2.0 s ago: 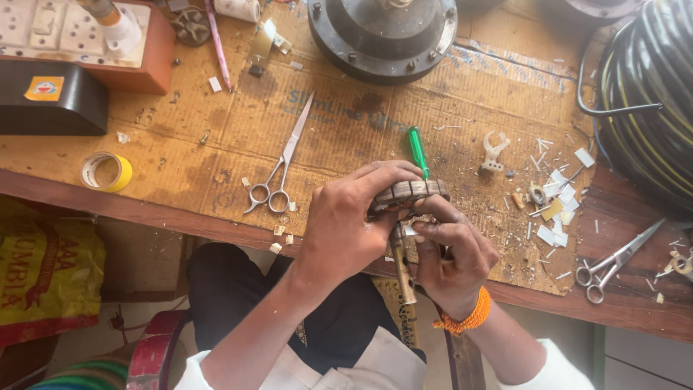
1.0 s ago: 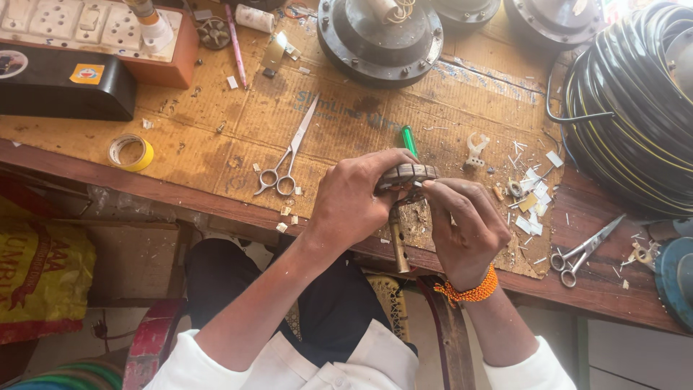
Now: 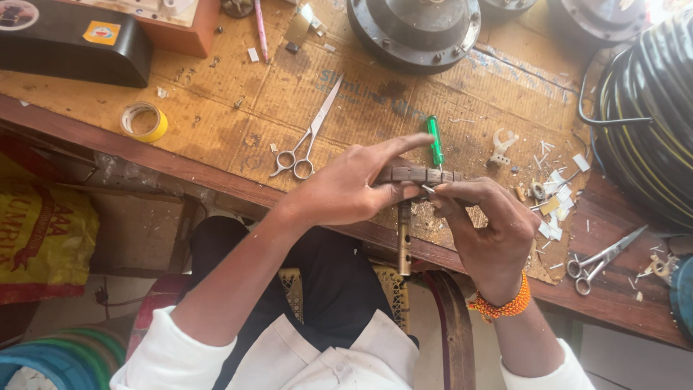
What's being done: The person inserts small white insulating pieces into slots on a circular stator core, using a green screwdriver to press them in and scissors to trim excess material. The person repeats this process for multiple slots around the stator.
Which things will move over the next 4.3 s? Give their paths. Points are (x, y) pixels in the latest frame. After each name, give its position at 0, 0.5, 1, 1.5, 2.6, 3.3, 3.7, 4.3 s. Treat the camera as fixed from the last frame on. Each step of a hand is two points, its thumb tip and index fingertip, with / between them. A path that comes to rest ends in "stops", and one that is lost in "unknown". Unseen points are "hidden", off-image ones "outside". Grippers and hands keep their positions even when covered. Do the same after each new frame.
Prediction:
circular stator core with copper coils and shaft: (413, 179) (418, 178) (433, 175) (434, 172) (416, 161) (416, 161) (411, 162) (432, 192)
left hand: (414, 195)/(436, 143) (411, 191)/(418, 171) (425, 190)/(423, 170) (423, 186)/(409, 176) (415, 177)/(408, 162) (407, 174)/(405, 155) (407, 186)/(400, 161) (414, 201)/(432, 168)
right hand: (439, 194)/(444, 185) (440, 190)/(442, 180) (458, 203)/(449, 184) (449, 195)/(439, 179) (439, 187)/(429, 163) (435, 187)/(426, 166) (428, 189)/(419, 173) (433, 201)/(454, 166)

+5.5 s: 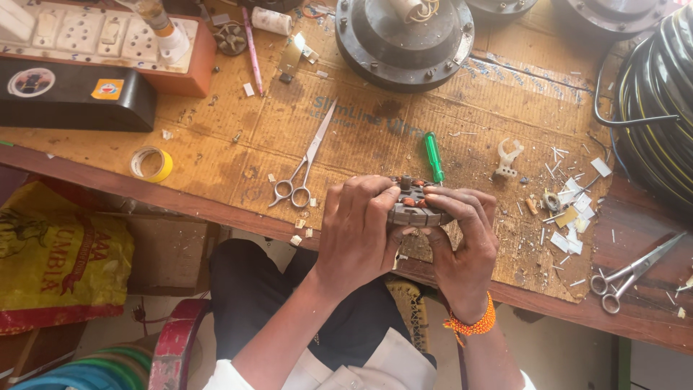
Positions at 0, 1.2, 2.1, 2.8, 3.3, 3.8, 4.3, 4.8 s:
circular stator core with copper coils and shaft: (409, 206) (414, 194) (411, 202) (410, 206) (413, 210) (420, 212) (430, 201) (407, 204)
green-handled screwdriver: (435, 165) (435, 165) (435, 165) (438, 162) (510, 273) (489, 256) (479, 263) (512, 258)
left hand: (413, 222)/(395, 188) (420, 216)/(406, 187) (417, 221)/(403, 201) (402, 238)/(406, 195) (407, 232)/(414, 195) (426, 236)/(430, 198) (433, 223)/(434, 201) (406, 229)/(409, 193)
right hand: (417, 221)/(429, 196) (433, 213)/(441, 198) (428, 220)/(433, 199) (444, 167)/(441, 126) (500, 265)/(554, 270) (472, 248)/(510, 249) (461, 253)/(483, 251) (499, 254)/(523, 248)

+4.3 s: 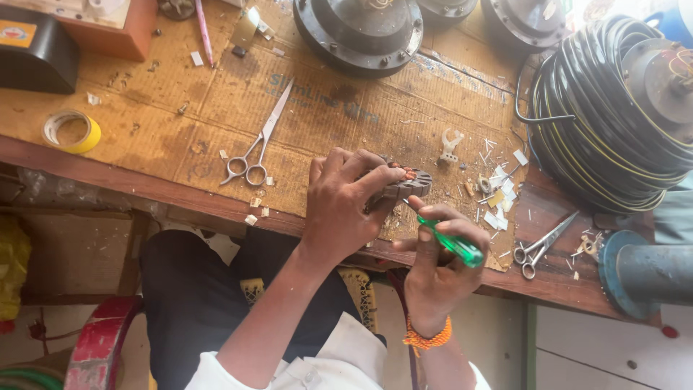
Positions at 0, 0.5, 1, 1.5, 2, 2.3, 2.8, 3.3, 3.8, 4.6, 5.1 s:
circular stator core with copper coils and shaft: (396, 182) (376, 185) (376, 183) (374, 187) (375, 187) (379, 187) (372, 186) (364, 194) (360, 188) stops
green-handled screwdriver: (442, 236) (470, 229) (437, 252) (425, 246) (504, 238) (493, 235) (482, 240) (530, 238) (523, 224) (467, 248) (431, 201)
left hand: (398, 204)/(401, 181) (373, 210)/(378, 173) (372, 204)/(394, 182) (361, 209)/(387, 187) (380, 213)/(395, 179) (386, 218)/(402, 188) (383, 215)/(370, 185) (365, 223)/(355, 187) (383, 215)/(363, 189) (389, 222)/(360, 194) (385, 219)/(355, 194)
right hand: (425, 229)/(446, 225) (459, 227)/(478, 222) (415, 234)/(431, 230) (400, 233)/(411, 228) (509, 249)/(515, 227) (499, 241)/(507, 225) (490, 237)/(488, 228) (540, 238)/(545, 225) (527, 219)/(515, 227) (499, 232)/(448, 225) (422, 198)/(454, 173)

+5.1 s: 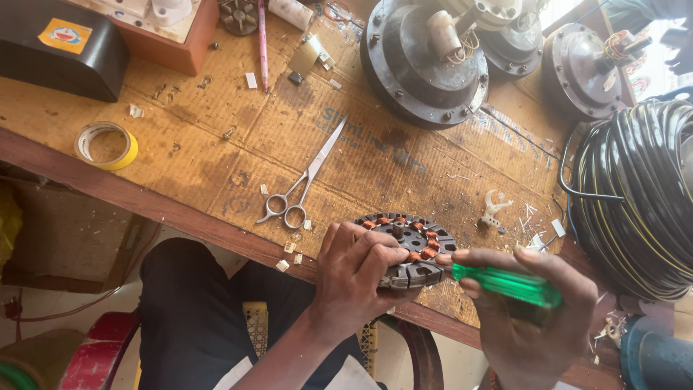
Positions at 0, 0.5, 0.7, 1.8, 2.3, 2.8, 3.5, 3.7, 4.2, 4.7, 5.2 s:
circular stator core with copper coils and shaft: (402, 248) (394, 250) (394, 250) (399, 256) (396, 255) (401, 258) (412, 270) (413, 268) (427, 269) (435, 269) (445, 283)
green-handled screwdriver: (485, 278) (510, 291) (503, 288) (537, 297) (502, 282) (583, 335) (494, 332) (488, 343) (517, 337) (503, 344) (564, 351)
left hand: (425, 284)/(400, 255) (404, 279)/(386, 252) (405, 280)/(384, 252) (400, 287)/(385, 259) (398, 287)/(393, 255) (401, 282)/(397, 255) (399, 287)/(409, 266) (400, 283)/(418, 264) (409, 281)/(449, 264) (429, 283)/(458, 270) (434, 316)/(480, 274)
right hand: (477, 276)/(527, 264) (501, 284)/(564, 278) (493, 283)/(549, 283) (532, 290)/(590, 284) (494, 276)/(542, 265) (580, 332)/(628, 324) (486, 320)/(537, 333) (477, 333)/(525, 341) (508, 327)/(561, 336) (495, 325)/(541, 339) (571, 355)/(596, 345)

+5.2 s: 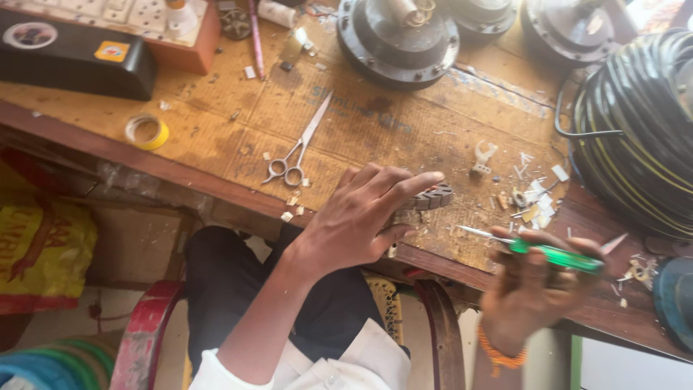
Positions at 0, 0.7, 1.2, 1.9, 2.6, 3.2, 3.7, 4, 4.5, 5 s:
circular stator core with copper coils and shaft: (414, 195) (384, 177) (385, 188) (395, 194) (401, 180) (385, 181) (384, 181) (387, 178) stops
green-handled screwdriver: (538, 251) (566, 264) (523, 254) (511, 230) (478, 215) (462, 216) (467, 212) (469, 198) (479, 206) (468, 191)
left hand: (413, 230)/(436, 176) (370, 150)/(333, 120) (406, 214)/(404, 168) (396, 199)/(415, 175) (414, 161)/(406, 149) (398, 156)/(390, 137) (407, 169)/(397, 146) (412, 173)/(405, 151) (404, 171)/(406, 152) (406, 177)/(408, 158)
right hand: (542, 251)/(568, 242) (566, 264)/(585, 254) (522, 249)/(527, 240) (511, 233)/(543, 212) (475, 217)/(513, 197) (456, 218)/(486, 207) (461, 207)/(490, 190) (464, 201)/(497, 178) (478, 209)/(507, 191) (466, 195)/(494, 173)

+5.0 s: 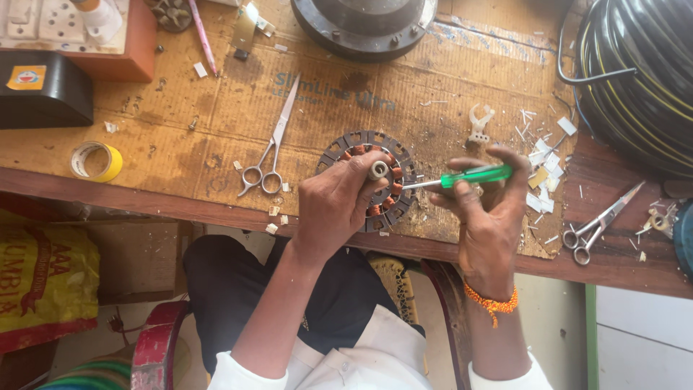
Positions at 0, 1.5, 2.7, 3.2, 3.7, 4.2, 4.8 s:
circular stator core with copper coils and shaft: (367, 180) (382, 179) (374, 182) (378, 185) stops
green-handled screwdriver: (463, 178) (463, 202) (465, 208) (490, 205) (462, 208) (465, 204) (476, 211)
left hand: (387, 176)/(386, 154) (392, 166)/(383, 150) (397, 180)/(397, 158) (389, 182)/(408, 151) (394, 181)/(402, 155) (399, 194)/(402, 168) (395, 193)/(404, 170)
right hand: (462, 183)/(492, 152) (455, 199)/(486, 185) (456, 202)/(490, 190) (488, 199)/(522, 181) (462, 205)/(488, 188) (462, 195)/(493, 174) (476, 211)/(502, 194)

